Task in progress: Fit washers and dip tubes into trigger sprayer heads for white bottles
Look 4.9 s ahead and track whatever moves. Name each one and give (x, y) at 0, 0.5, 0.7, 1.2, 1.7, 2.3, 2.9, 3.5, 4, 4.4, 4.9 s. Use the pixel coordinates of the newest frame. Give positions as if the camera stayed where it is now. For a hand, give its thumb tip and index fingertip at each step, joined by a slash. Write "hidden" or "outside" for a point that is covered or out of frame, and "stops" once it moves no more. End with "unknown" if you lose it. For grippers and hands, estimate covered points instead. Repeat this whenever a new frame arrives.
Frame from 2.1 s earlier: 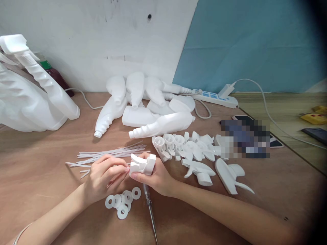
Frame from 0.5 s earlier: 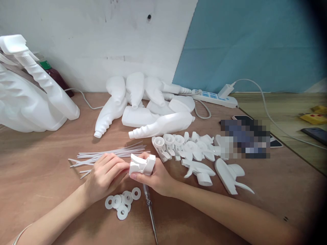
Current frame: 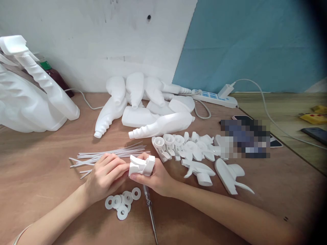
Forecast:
white trigger sprayer head: (142, 166) (141, 167) (141, 167) (141, 167) (140, 169) (140, 167) (140, 174) (143, 170) stops
thin white dip tube: (98, 165) (98, 165) (98, 166) (98, 166) (98, 166) (98, 167) (99, 172) stops
left hand: (126, 170)/(130, 169) (128, 171)/(131, 171) (128, 172)/(130, 171) (128, 170)/(129, 171) (126, 169)/(123, 175) (127, 168)/(126, 173) (126, 175)/(127, 179) (128, 171)/(127, 168) (129, 168)/(122, 172) (128, 170)/(125, 175) (126, 171)/(126, 175)
right hand: (131, 179)/(138, 169) (131, 181)/(137, 171) (131, 181)/(137, 171) (131, 181)/(137, 171) (130, 182)/(134, 172) (131, 179)/(136, 171) (130, 192)/(128, 171) (131, 184)/(130, 168) stops

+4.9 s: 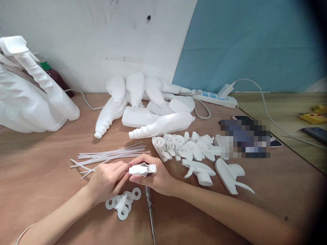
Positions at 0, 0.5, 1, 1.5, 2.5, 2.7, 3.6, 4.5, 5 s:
white trigger sprayer head: (142, 169) (142, 170) (142, 169) (140, 169) (140, 169) (141, 169) (141, 169) (142, 169) (146, 163)
left hand: (127, 171)/(126, 175) (130, 173)/(128, 174) (125, 167)/(126, 168) (125, 168)/(129, 166) (124, 168)/(126, 168) (124, 168)/(125, 169) (128, 170)/(133, 162) (125, 170)/(130, 173) (115, 160)/(124, 147)
right hand: (132, 183)/(131, 166) (132, 183)/(131, 167) (132, 180)/(129, 164) (131, 182)/(129, 164) (132, 180)/(129, 164) (132, 179)/(130, 164) (132, 180)/(133, 169) (132, 180)/(133, 170) (135, 171)/(136, 163)

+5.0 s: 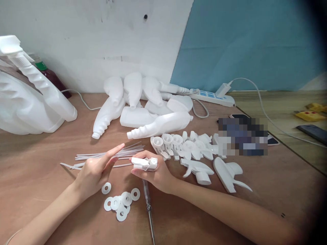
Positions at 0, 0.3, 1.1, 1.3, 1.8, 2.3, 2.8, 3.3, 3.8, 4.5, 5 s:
white trigger sprayer head: (145, 163) (143, 165) (143, 166) (149, 161) (150, 169) (134, 171) (116, 160) (117, 159) (116, 175) (114, 179) (114, 186)
thin white dip tube: (95, 168) (94, 168) (93, 174) (103, 169) stops
clear-handled screwdriver: (149, 208) (149, 208) (149, 208) (149, 208) (149, 208) (149, 208) (149, 208) (150, 206) (153, 201) (145, 202) (141, 203)
left hand: (114, 160)/(123, 147) (119, 164)/(124, 163) (123, 164)/(127, 161) (121, 161)/(124, 157) (121, 160)/(125, 155) (124, 174)/(128, 163) (118, 160)/(110, 153) (117, 157)/(115, 148) (124, 181)/(124, 164) (121, 172)/(122, 170) (125, 186)/(118, 184)
right hand: (134, 171)/(135, 163) (132, 174)/(134, 165) (133, 171)/(130, 162) (138, 164)/(136, 159) (140, 173)/(137, 164) (130, 181)/(128, 164) (133, 183)/(130, 172) (137, 177)/(134, 173) (139, 166)/(138, 169) (144, 156)/(139, 174) (141, 168)/(148, 182)

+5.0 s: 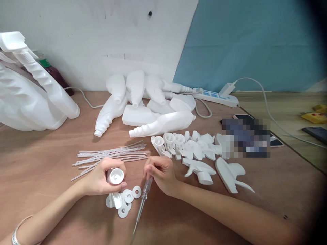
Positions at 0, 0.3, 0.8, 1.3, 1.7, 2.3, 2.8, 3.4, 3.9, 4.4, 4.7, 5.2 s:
white trigger sprayer head: (116, 184) (115, 184) (116, 187) (115, 192) stops
clear-handled screwdriver: (143, 201) (133, 183) (147, 173) (142, 186) (143, 185) (139, 194) (146, 188) (147, 185) (146, 174) (144, 173) (147, 178) (145, 191)
left hand: (126, 183)/(119, 181) (125, 185)/(119, 182) (123, 187)/(118, 184) (121, 191)/(115, 188) (122, 188)/(117, 187) (122, 188)/(114, 191) (124, 188)/(116, 188) (121, 188)/(115, 188) stops
right hand: (143, 166)/(149, 180) (139, 175)/(146, 171) (160, 173)/(164, 172) (145, 197)/(150, 193) (147, 193)/(151, 191) (144, 208)/(145, 208) (148, 197)/(150, 196) (149, 189)/(152, 192) (151, 174)/(152, 175) (149, 174)/(151, 174) (150, 181)/(153, 181) (146, 197)/(150, 202)

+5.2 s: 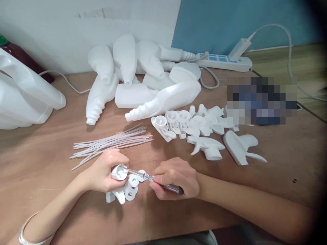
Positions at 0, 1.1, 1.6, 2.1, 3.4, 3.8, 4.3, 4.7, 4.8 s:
clear-handled screwdriver: (150, 178) (149, 159) (147, 161) (145, 160) (144, 157) (146, 157) (148, 159) (148, 161) (149, 162)
left hand: (124, 176)/(117, 175) (120, 179)/(114, 174) (120, 180)/(114, 175) (119, 181)/(114, 177) (122, 180)/(117, 180) stops
right hand: (152, 183)/(157, 188) (153, 153)/(162, 156) (152, 154)/(161, 157) (150, 156)/(156, 157) (150, 153)/(151, 154) (151, 151)/(153, 154) (152, 152)/(157, 156) (152, 153)/(157, 157) (152, 155)/(157, 158)

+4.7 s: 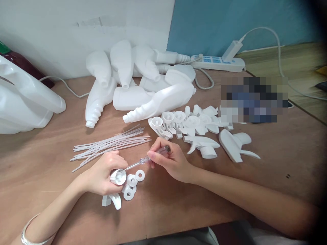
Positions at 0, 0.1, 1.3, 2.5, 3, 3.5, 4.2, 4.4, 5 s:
white trigger sprayer head: (116, 184) (116, 185) (115, 185) (112, 187) (112, 184) (113, 182) (117, 179) (117, 177) (114, 177)
clear-handled screwdriver: (145, 161) (145, 162) (145, 162) (144, 162) (142, 166) (149, 167) (162, 178) stops
left hand: (121, 181)/(114, 177) (121, 181)/(113, 176) (120, 182)/(113, 178) (121, 185)/(113, 180) (122, 181)/(115, 181) (124, 180)/(116, 181) (132, 179)/(121, 179) (131, 176)/(123, 168) (125, 160)/(120, 161)
right hand: (148, 153)/(153, 157) (148, 154)/(153, 158) (147, 151)/(158, 157) (145, 152)/(156, 158) (144, 155)/(153, 162) (151, 151)/(162, 159) (149, 149)/(147, 164) (148, 148)/(144, 161) (147, 149)/(130, 157)

